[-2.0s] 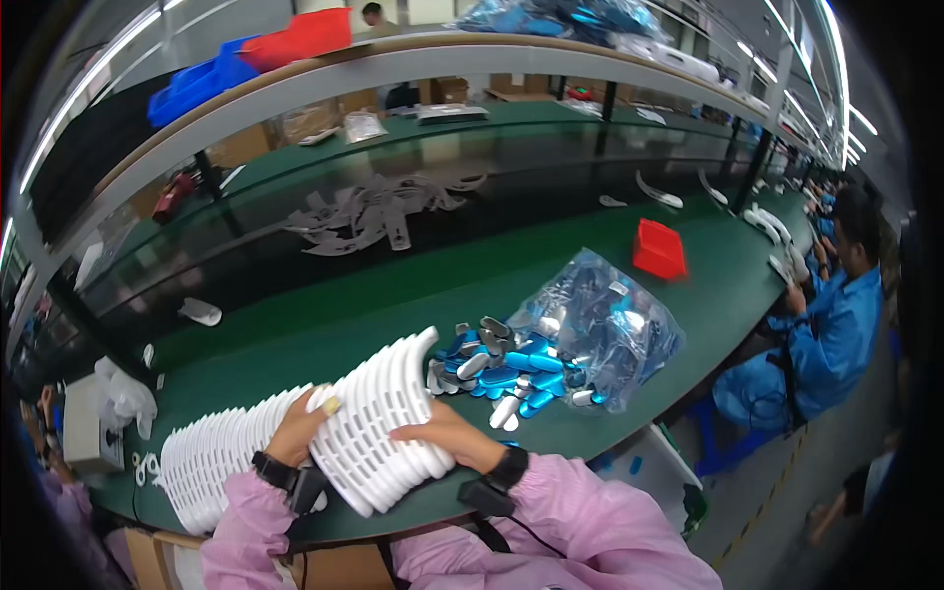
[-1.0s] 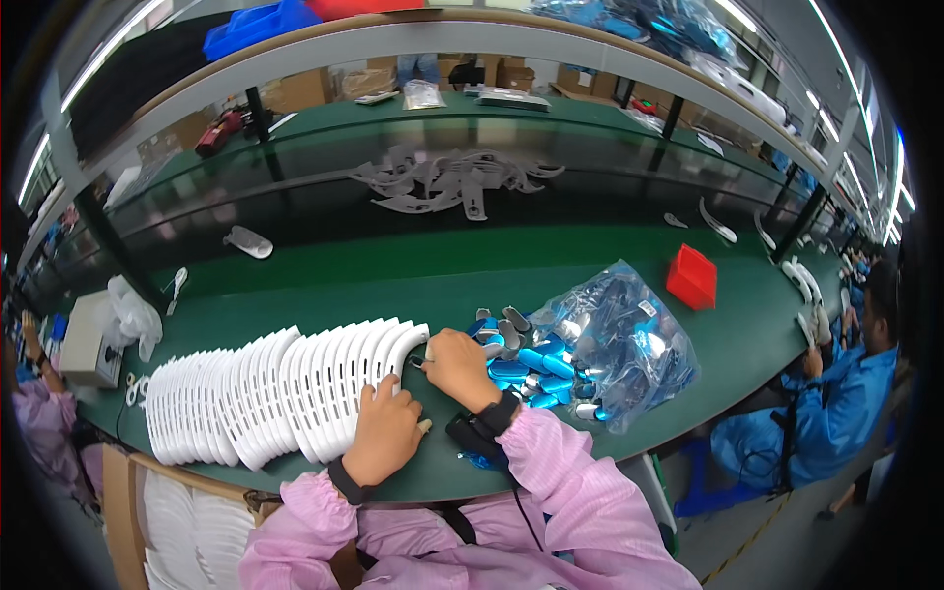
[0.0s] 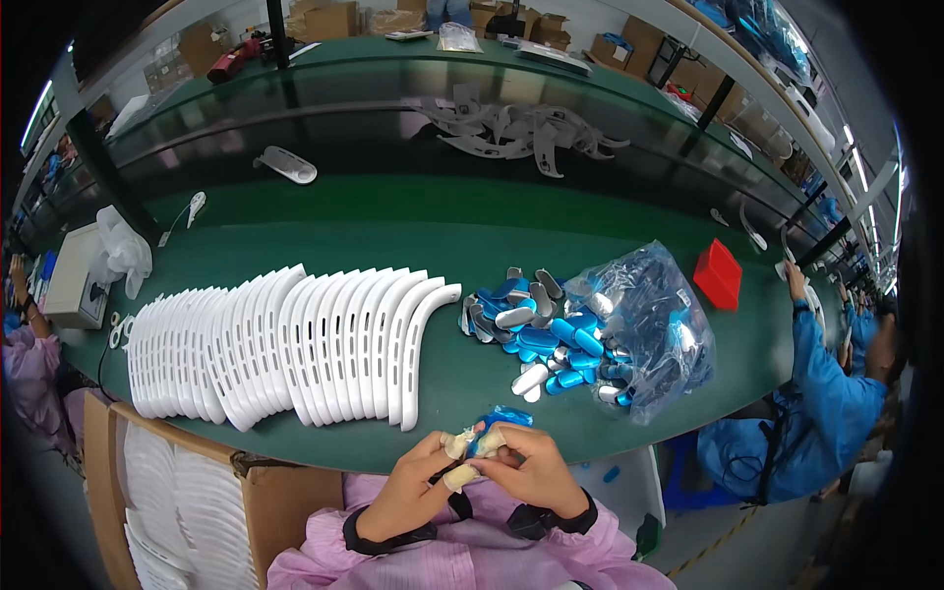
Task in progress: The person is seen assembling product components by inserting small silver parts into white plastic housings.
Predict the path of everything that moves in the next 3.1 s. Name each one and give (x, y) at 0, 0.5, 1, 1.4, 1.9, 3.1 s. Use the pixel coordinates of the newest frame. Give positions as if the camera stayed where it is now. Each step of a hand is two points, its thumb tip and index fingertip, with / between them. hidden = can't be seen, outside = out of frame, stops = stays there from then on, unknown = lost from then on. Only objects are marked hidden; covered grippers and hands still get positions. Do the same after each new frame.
curved white plastic housing: (415, 344) (415, 344) (415, 344) (415, 344) (424, 331) (448, 415)
small silver oval insert: (474, 441) (399, 421) (445, 462) (484, 487) (538, 401) (445, 448)
left hand: (469, 472)/(477, 446) (421, 435)/(432, 419) (472, 472)/(472, 456) (469, 488)/(469, 483) (439, 386)/(418, 336) (446, 482)/(436, 387)
right hand: (471, 465)/(481, 456) (532, 432)/(544, 426) (476, 462)/(471, 446) (515, 455)/(509, 446) (557, 389)/(548, 376) (469, 443)/(473, 412)

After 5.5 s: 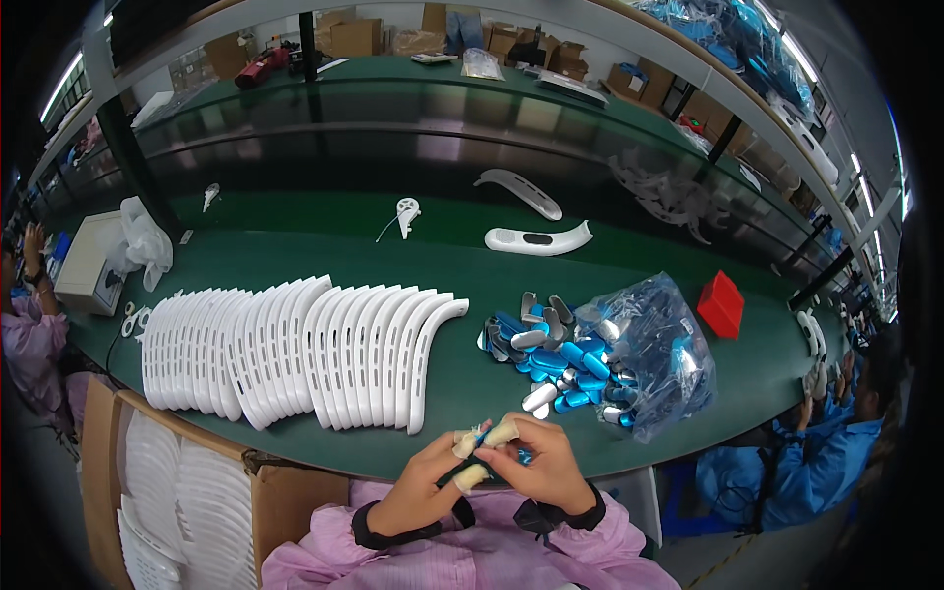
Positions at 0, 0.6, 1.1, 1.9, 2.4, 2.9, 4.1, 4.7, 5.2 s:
curved white plastic housing: (420, 354) (420, 354) (420, 354) (420, 354) (439, 359) (453, 395) (461, 404) (460, 404) (440, 379)
small silver oval insert: (479, 438) (479, 441) (462, 431) (497, 429) (502, 401) (457, 424) (470, 430) (467, 431) (449, 395)
left hand: (480, 476)/(488, 442) (475, 475)/(483, 448) (454, 447)/(456, 429) (448, 422)/(448, 404) (436, 415)/(430, 364) (449, 457)/(430, 399) (454, 459)/(430, 413) (457, 456)/(433, 416) (443, 429)/(429, 386)
right hand: (480, 455)/(484, 443) (476, 461)/(484, 454) (516, 444)/(522, 433) (513, 415)/(497, 420) (526, 392)/(513, 382) (468, 410)/(464, 394) (479, 423)/(498, 382) (478, 416)/(501, 383) (459, 443)/(456, 406)

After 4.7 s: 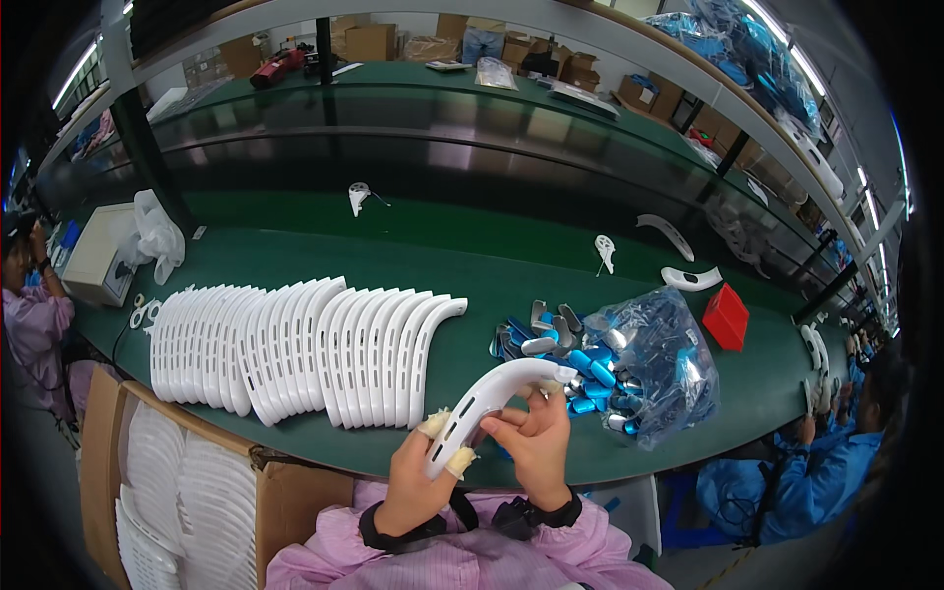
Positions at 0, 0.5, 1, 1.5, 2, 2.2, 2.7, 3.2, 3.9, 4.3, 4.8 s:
curved white plastic housing: (481, 404) (463, 379) (523, 230) (638, 245) stops
curved white plastic housing: (420, 351) (420, 351) (420, 351) (420, 351) (420, 351) (420, 351) (420, 351) (420, 351) (438, 342) (435, 360) (471, 400)
small silver oval insert: (481, 432) (464, 397) (554, 321) (634, 242) stops
small silver oval insert: hidden hidden hidden (484, 350) (490, 426) (478, 431) (475, 436) (477, 436) (521, 416) (517, 416) (475, 426)
blue protective film: hidden hidden hidden hidden (487, 429) (485, 440) (519, 440) (521, 445) hidden hidden hidden
left hand: (467, 458)/(445, 418) (455, 430)/(442, 389) (435, 408)/(431, 382) (476, 429)/(457, 373) (484, 461)/(487, 424) (470, 454)/(474, 428) (469, 453)/(470, 439) (470, 452)/(471, 436) (438, 391)/(447, 343) (430, 405)/(410, 345) (455, 478)/(453, 390)
right hand: (490, 419)/(514, 387) (470, 444)/(468, 409) (525, 289)/(538, 272) (495, 359)/(497, 356) (483, 443)/(491, 438) (494, 440)/(503, 435) (511, 447)/(516, 422) (538, 404)/(539, 382) (514, 428)/(519, 407) (510, 425)/(517, 395) (472, 432)/(485, 406)

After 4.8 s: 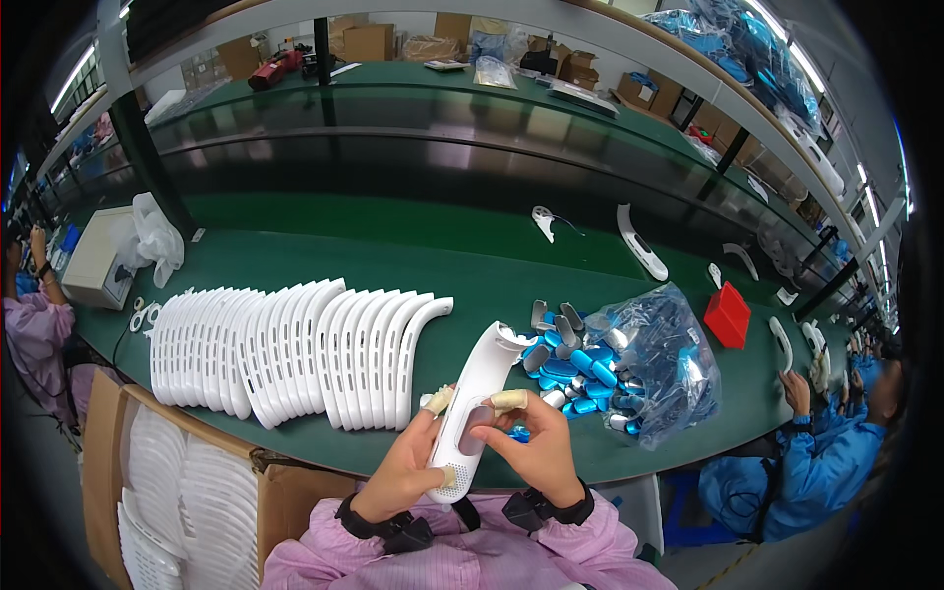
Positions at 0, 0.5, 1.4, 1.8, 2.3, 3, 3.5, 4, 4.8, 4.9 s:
curved white plastic housing: (472, 403) (475, 399) (471, 432) (472, 422) (468, 325) (558, 246) stops
small silver oval insert: (476, 429) (474, 425) (463, 454) (469, 449) (477, 320) (558, 244) stops
small silver oval insert: (426, 401) (426, 401) (426, 401) (426, 401) (426, 401) (430, 413) (477, 427) stops
blue protective film: hidden hidden hidden hidden hidden hidden (482, 431) (484, 443) (516, 443) hidden
left hand: (457, 479)/(455, 391) (473, 457)/(466, 399) (459, 485)/(462, 423) (467, 473)/(462, 413) (420, 394)/(418, 363) (405, 414)/(403, 388) (477, 464)/(479, 422) (465, 456)/(468, 430) (460, 443)/(452, 425) (449, 437)/(452, 422)
right hand: (474, 434)/(487, 407) (481, 417)/(513, 375) (474, 466)/(492, 427) (486, 440)/(492, 400) (496, 388)/(489, 370) (437, 405)/(449, 404) (474, 450)/(481, 443) (482, 457)/(495, 452) (488, 444)/(489, 423) (491, 436)/(489, 420)

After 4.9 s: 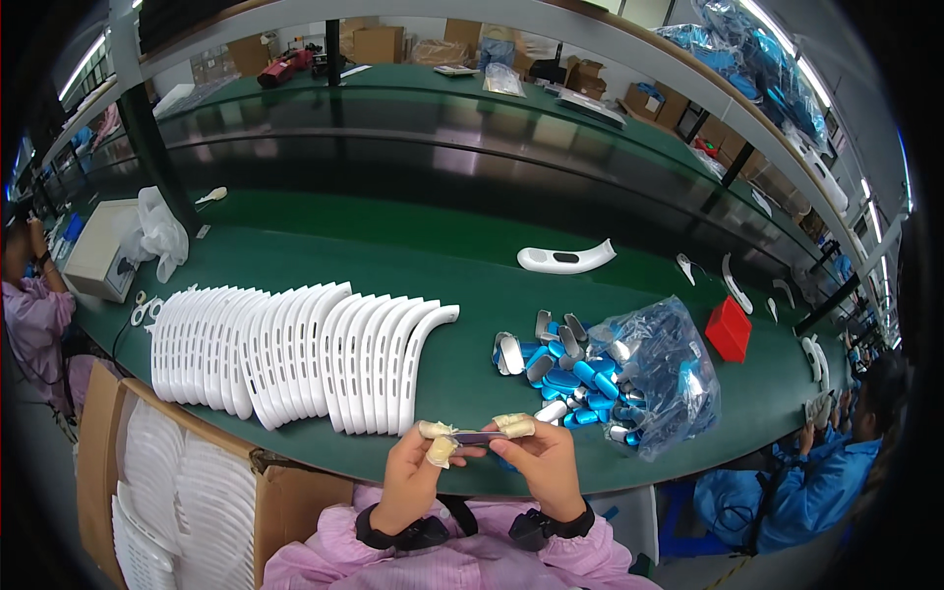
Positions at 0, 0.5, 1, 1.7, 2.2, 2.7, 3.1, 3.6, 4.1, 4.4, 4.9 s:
curved white plastic housing: (411, 357) (412, 350) (433, 359) (470, 408) (481, 417) (509, 257) (546, 259) stops
small silver oval insert: (476, 437) (534, 407) (501, 399) (473, 430) (474, 432) (508, 256) hidden hidden hidden hidden hidden
small silver oval insert: hidden hidden hidden hidden hidden hidden (537, 338) (483, 427) (453, 442) (454, 435) (482, 472)
blue protective film: hidden hidden hidden hidden hidden hidden hidden hidden (507, 442) (514, 452) (520, 462)
left hand: (451, 444)/(454, 429) (420, 398)/(415, 358) (425, 414)/(411, 365) (463, 451)/(446, 409) (460, 454)/(451, 411) (410, 401)/(403, 371) (413, 400)/(404, 370) (481, 465)/(481, 410) (455, 459)/(464, 442) (457, 451)/(455, 433) (467, 474)/(452, 463)
right hand: (493, 444)/(492, 427) (548, 402)/(537, 405) (520, 396)/(522, 381) (478, 426)/(489, 405) (489, 421)/(497, 386) (517, 297)/(513, 291) (524, 342)/(533, 345) (490, 441)/(494, 435) (513, 444)/(527, 442) (525, 467)/(525, 451) (492, 471)/(477, 448)

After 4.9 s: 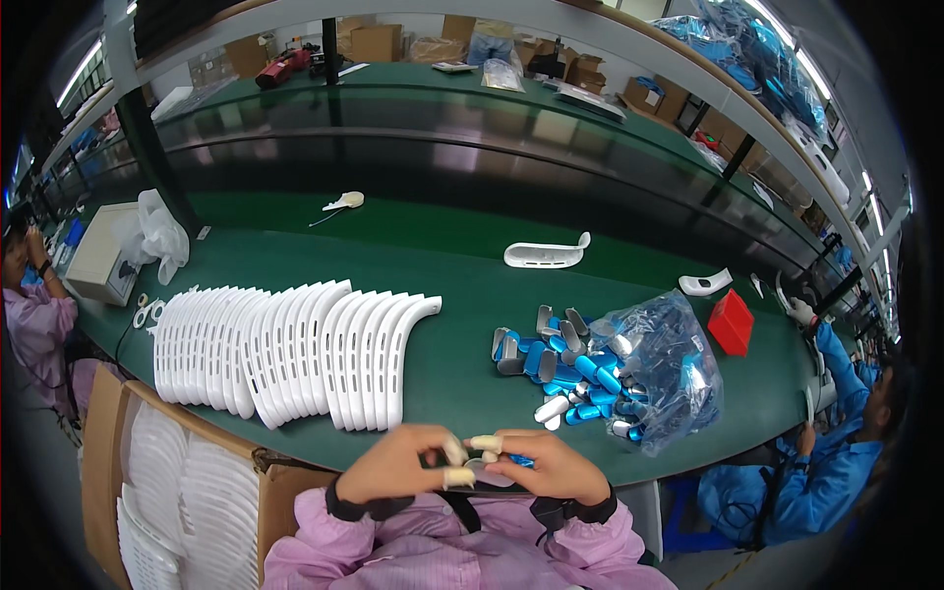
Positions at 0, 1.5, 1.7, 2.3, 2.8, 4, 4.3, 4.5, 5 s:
curved white plastic housing: (397, 351) (447, 414) (462, 420) (457, 434) (457, 441) (485, 207) stops
small silver oval insert: (481, 469) (468, 421) (469, 438) (472, 456) (472, 460) hidden hidden hidden hidden
small silver oval insert: hidden hidden hidden hidden hidden (504, 347) (508, 347) (509, 365) (475, 398)
left hand: (466, 472)/(451, 461) (442, 468)/(430, 383) (451, 482)/(444, 395) (471, 486)/(458, 403) (470, 483)/(458, 410) (395, 404)/(393, 375) (440, 423)/(438, 389) (472, 436)/(465, 394) (477, 446)/(468, 397)
right hand: (491, 468)/(476, 445) (478, 418)/(472, 390) (477, 439)/(473, 410) (478, 461)/(474, 433) (485, 445)/(488, 404) (511, 360)/(512, 345) (505, 369)/(513, 359) (503, 375)/(508, 365) (479, 415)/(486, 410)

